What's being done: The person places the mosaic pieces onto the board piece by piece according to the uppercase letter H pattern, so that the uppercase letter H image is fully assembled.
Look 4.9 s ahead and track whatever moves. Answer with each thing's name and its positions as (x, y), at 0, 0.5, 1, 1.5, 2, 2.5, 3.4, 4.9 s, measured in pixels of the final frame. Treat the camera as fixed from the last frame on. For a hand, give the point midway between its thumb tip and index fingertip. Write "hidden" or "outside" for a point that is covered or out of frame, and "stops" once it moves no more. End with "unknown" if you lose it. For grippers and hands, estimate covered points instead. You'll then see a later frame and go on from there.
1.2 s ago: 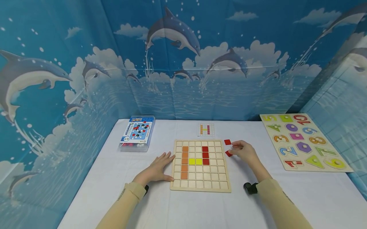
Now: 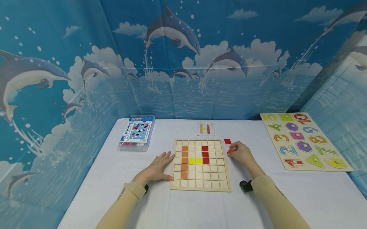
red square mosaic tile: (231, 151) (230, 150) (218, 156) (209, 166) (207, 167) stops
right hand: (235, 152) (235, 151) (223, 154) (214, 163) (212, 166) (211, 167) (224, 155) (233, 138)

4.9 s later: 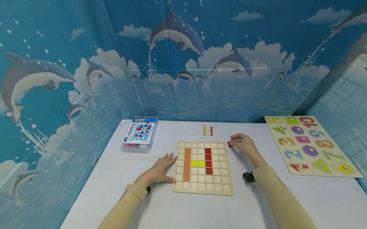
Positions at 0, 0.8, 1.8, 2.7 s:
red square mosaic tile: (231, 144) (234, 145) (223, 158) hidden
right hand: (236, 140) (239, 147) (229, 157) unknown

